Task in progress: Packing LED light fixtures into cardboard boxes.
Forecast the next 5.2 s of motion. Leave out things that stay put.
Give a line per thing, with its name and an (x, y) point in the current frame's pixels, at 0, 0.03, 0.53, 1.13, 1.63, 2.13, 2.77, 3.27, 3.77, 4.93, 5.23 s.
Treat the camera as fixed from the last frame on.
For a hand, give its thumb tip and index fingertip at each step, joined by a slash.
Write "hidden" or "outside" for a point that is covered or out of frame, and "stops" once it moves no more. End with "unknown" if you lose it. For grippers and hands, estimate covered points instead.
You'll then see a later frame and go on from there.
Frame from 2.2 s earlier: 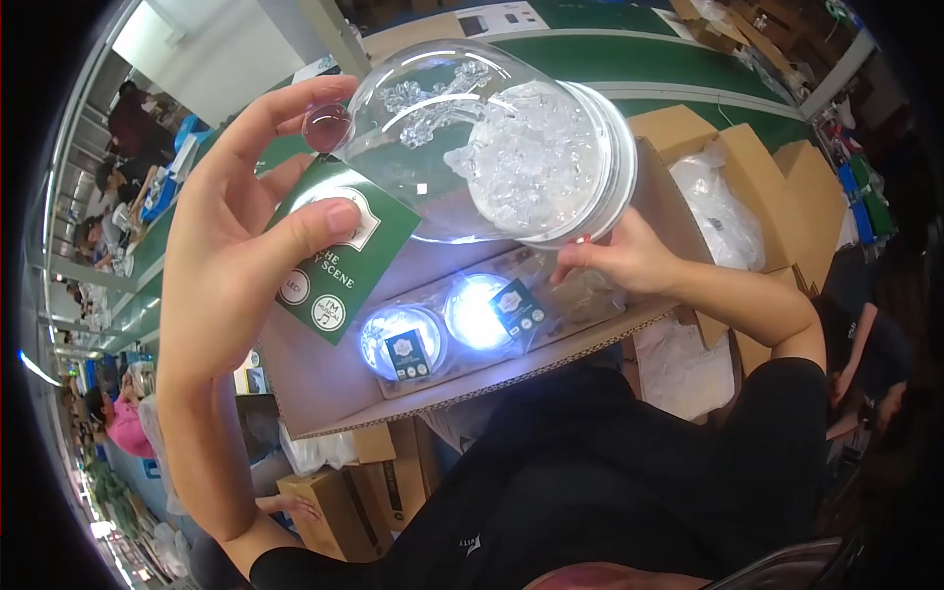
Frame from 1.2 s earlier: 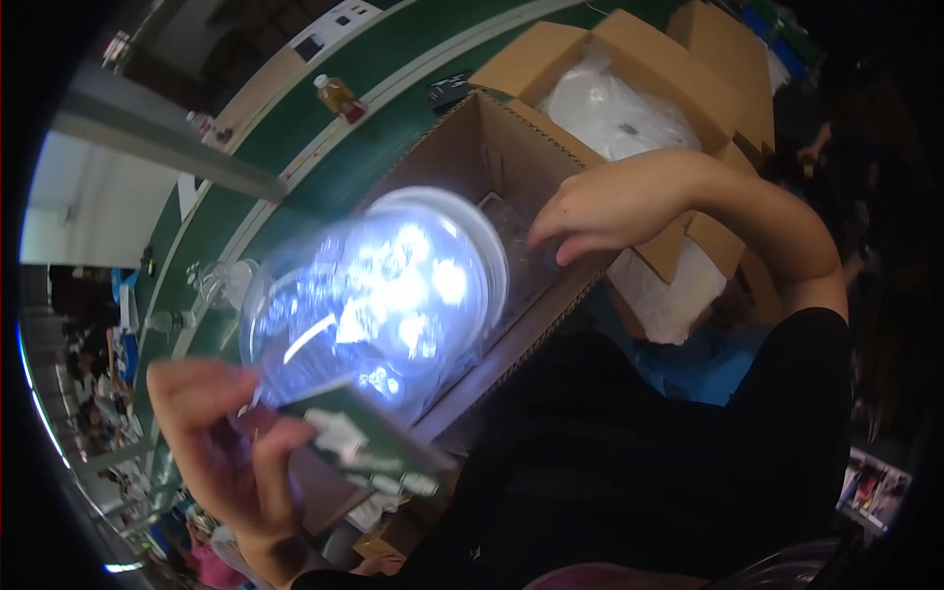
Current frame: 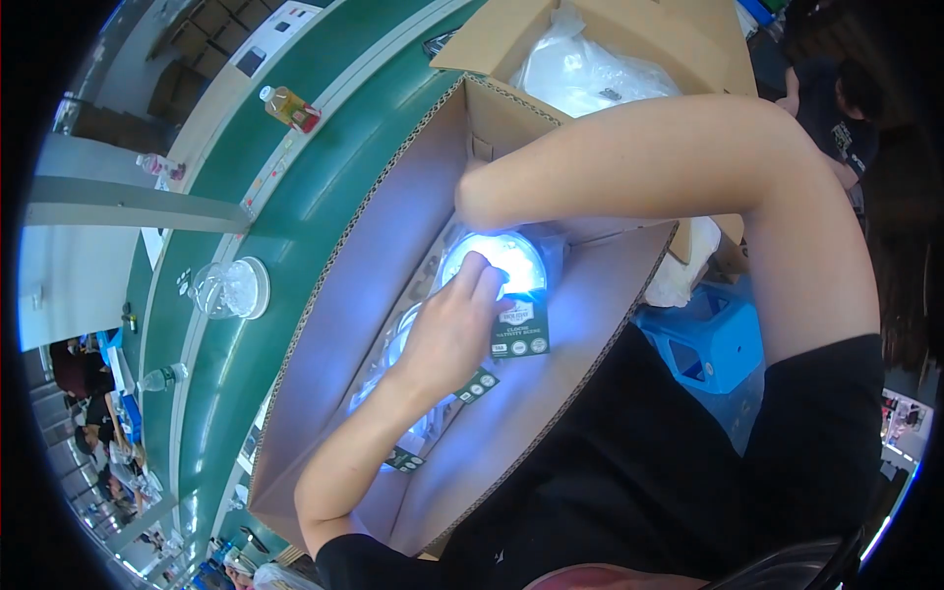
clear LED cloche with green tag: (497, 273) (494, 272) (482, 276) (474, 262) (476, 292) (453, 293) (442, 324) (417, 401) stops
clear LED cloche with green tag: (230, 289) (230, 289) (230, 289) (230, 289) (230, 289) (230, 289) (230, 289) (230, 289) (274, 196) (227, 442) (266, 488)
left hand: (498, 301)/(494, 278) (499, 303)/(497, 281) (495, 297)/(492, 277) (482, 259)/(466, 242) (517, 297)/(501, 285) (479, 313)/(473, 296) (471, 345)/(465, 330) (252, 470)/(255, 460) (236, 197)/(228, 160) (197, 447)/(189, 438) (252, 491)/(238, 487)
right hand: (512, 230)/(496, 211) (510, 226)/(494, 208) (524, 203)/(505, 189) (614, 246)/(610, 243) (622, 273)/(611, 257) (584, 293)/(581, 281) (482, 341)/(439, 320) (480, 447)/(429, 435) (497, 449)/(431, 435) (650, 48)/(645, 29) (608, 85)/(604, 62)

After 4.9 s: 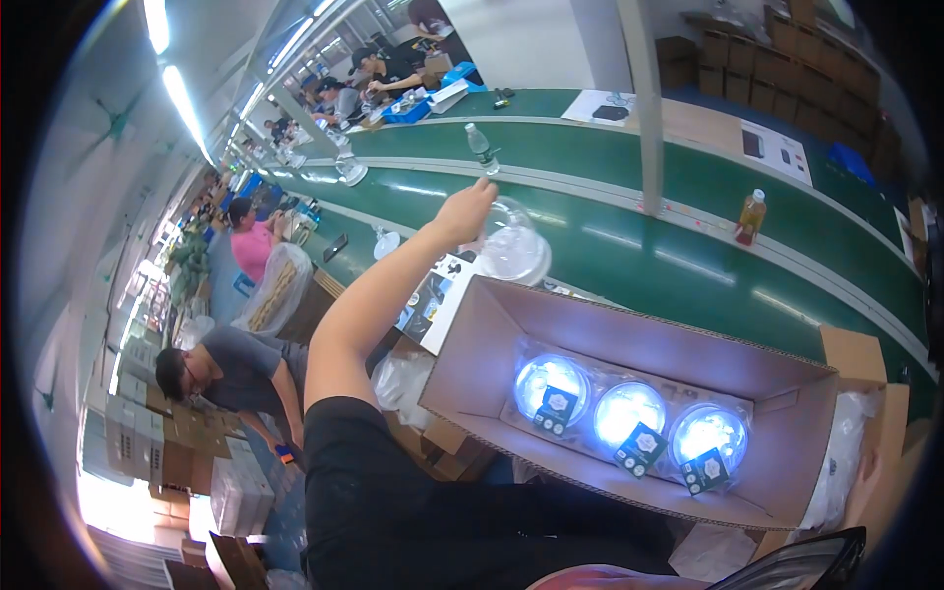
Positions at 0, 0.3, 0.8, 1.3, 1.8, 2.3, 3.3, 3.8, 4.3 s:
clear LED cloche with green tag: (509, 243) (445, 279) (442, 288) hidden hidden hidden hidden hidden hidden
clear plastic bag: hidden hidden hidden (908, 397) (797, 372) (669, 412) (655, 408) (667, 407) (654, 414)
left hand: (497, 210)/(504, 201) (439, 264)/(441, 248) (438, 282)/(439, 269) (510, 217)/(509, 159) (650, 251)/(645, 248) (462, 310)/(464, 294) (501, 369)/(502, 360) (526, 380)/(558, 353) (539, 397)/(585, 358)
right hand: (878, 477)/(889, 465) (843, 468)/(858, 455) unknown

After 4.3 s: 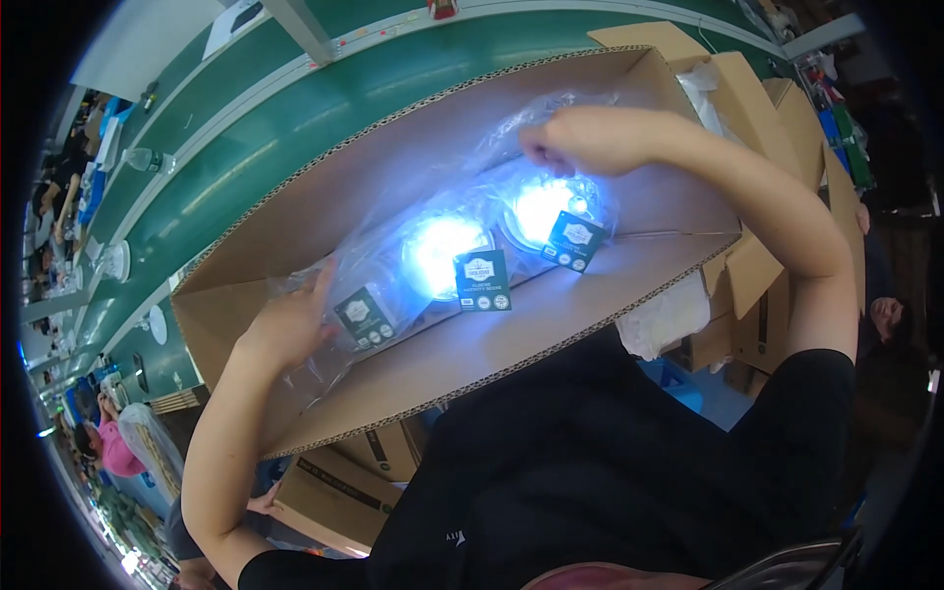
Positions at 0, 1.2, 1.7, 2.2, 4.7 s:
long open cardboard box: (457, 254) (457, 254) (522, 217) (483, 237) hidden
clear plastic bag: (443, 243) (462, 241) (516, 222) (516, 222) hidden
left hand: (330, 334)/(330, 259) (286, 328)/(274, 288) (232, 341)/(228, 319) (289, 312)/(295, 275) (133, 145)/(162, 131)
right hand: (555, 160)/(550, 157) (617, 178)/(585, 143) (678, 127)/(667, 94) (699, 169)/(695, 118) unknown

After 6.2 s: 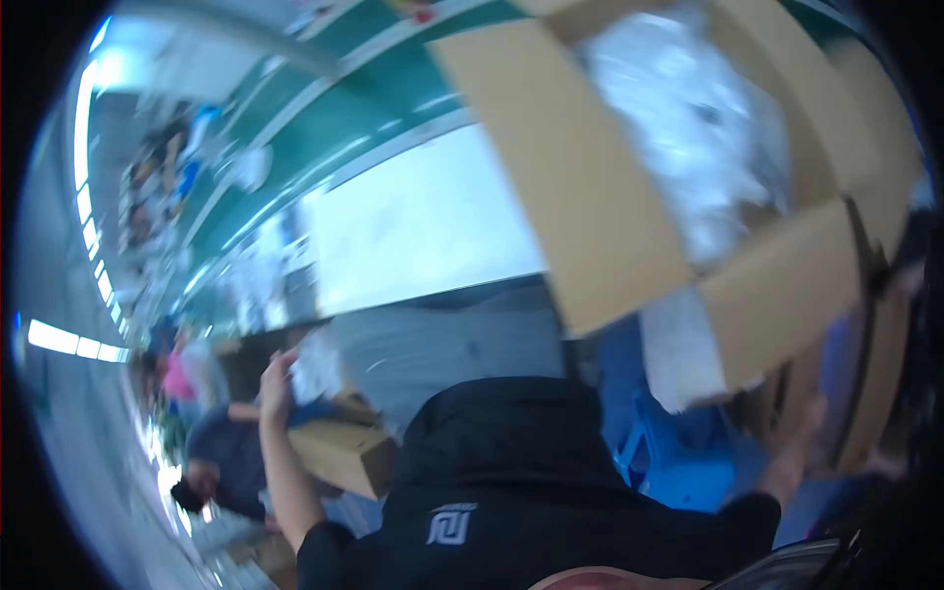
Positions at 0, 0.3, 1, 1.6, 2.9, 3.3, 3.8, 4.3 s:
long open cardboard box: (841, 376) (804, 383) hidden hidden hidden hidden hidden hidden
clear LED cloche with white base: (248, 167) (248, 167) (248, 167) (248, 167) (248, 167) (271, 91) (265, 85) (190, 223)
left hand: (292, 318)/(311, 319) (312, 338)/(327, 341) (366, 372)/(372, 375) (363, 356)/(365, 353) (383, 370)/(368, 360) (451, 411)/(447, 410) (394, 385)/(391, 381) (271, 276)/(282, 252)
right hand: (805, 422)/(813, 423) (802, 420)/(809, 418) (731, 438)/(737, 432) (624, 321)/(625, 315) (299, 57)/(289, 51) (296, 63)/(312, 48) (304, 53)/(313, 38) (205, 199)/(197, 179)

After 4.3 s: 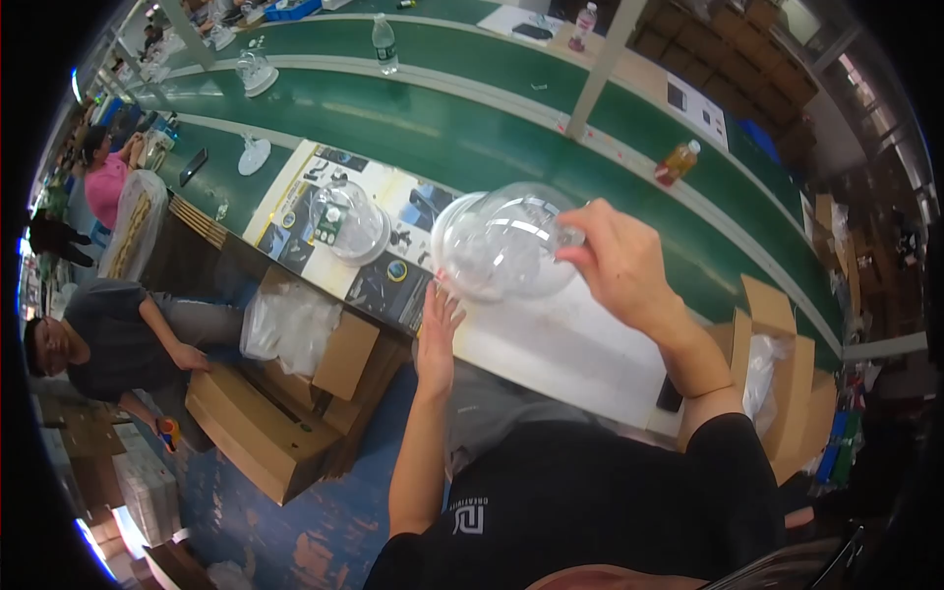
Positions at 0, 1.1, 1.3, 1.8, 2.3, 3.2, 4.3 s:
clear LED cloche with green tag: (350, 223) (350, 223) (350, 223) (350, 223) (350, 223) (347, 228) (431, 340)
clear LED cloche with white base: (501, 243) (499, 371) (516, 360) (597, 338) (555, 320) (414, 181) (374, 183)
left hand: (430, 314)/(435, 286) (425, 364)/(475, 337) (435, 368)/(458, 340) (624, 417)/(640, 362) (533, 399)/(500, 337) (329, 224)/(325, 204) (418, 325)/(398, 326)
right hand: (557, 253)/(570, 223) (524, 455)/(530, 426) (589, 395)/(590, 369) (633, 324)/(610, 311) (637, 290)/(629, 278) (406, 158)/(401, 152) (456, 405)/(445, 368)

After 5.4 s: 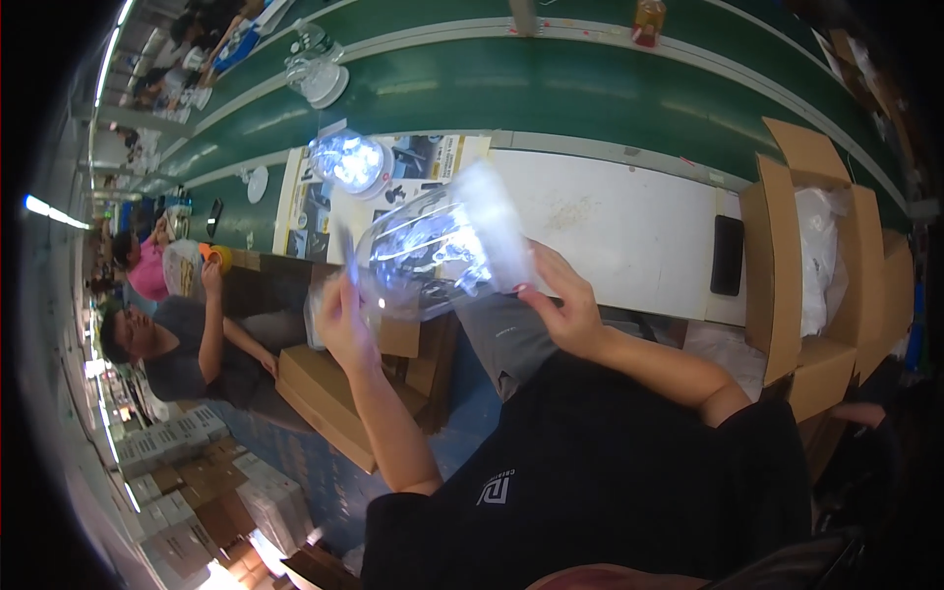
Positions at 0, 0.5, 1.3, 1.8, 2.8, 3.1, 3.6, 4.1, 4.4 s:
clear LED cloche with green tag: (440, 248) (416, 317) (461, 245) (359, 231) (333, 227) stops
clear LED cloche with white base: (317, 75) (317, 75) (317, 75) (317, 75) (317, 75) (317, 75) (317, 75) (317, 75) (439, 44)
left hand: (353, 282)/(352, 266) (359, 318)/(365, 298) (443, 215)/(435, 200) (341, 211)/(333, 204) (352, 281)/(340, 274) (443, 351)/(440, 347) (483, 369)/(482, 366) (488, 388)/(487, 387) (487, 387)/(486, 385)
right hand: (522, 297)/(516, 262) (486, 367)/(453, 357) (538, 282)/(528, 259) (587, 269)/(577, 259) (603, 286)/(592, 278) (604, 287)/(593, 279) (533, 150)/(527, 137) (436, 20)/outside (456, 23)/(451, 14)

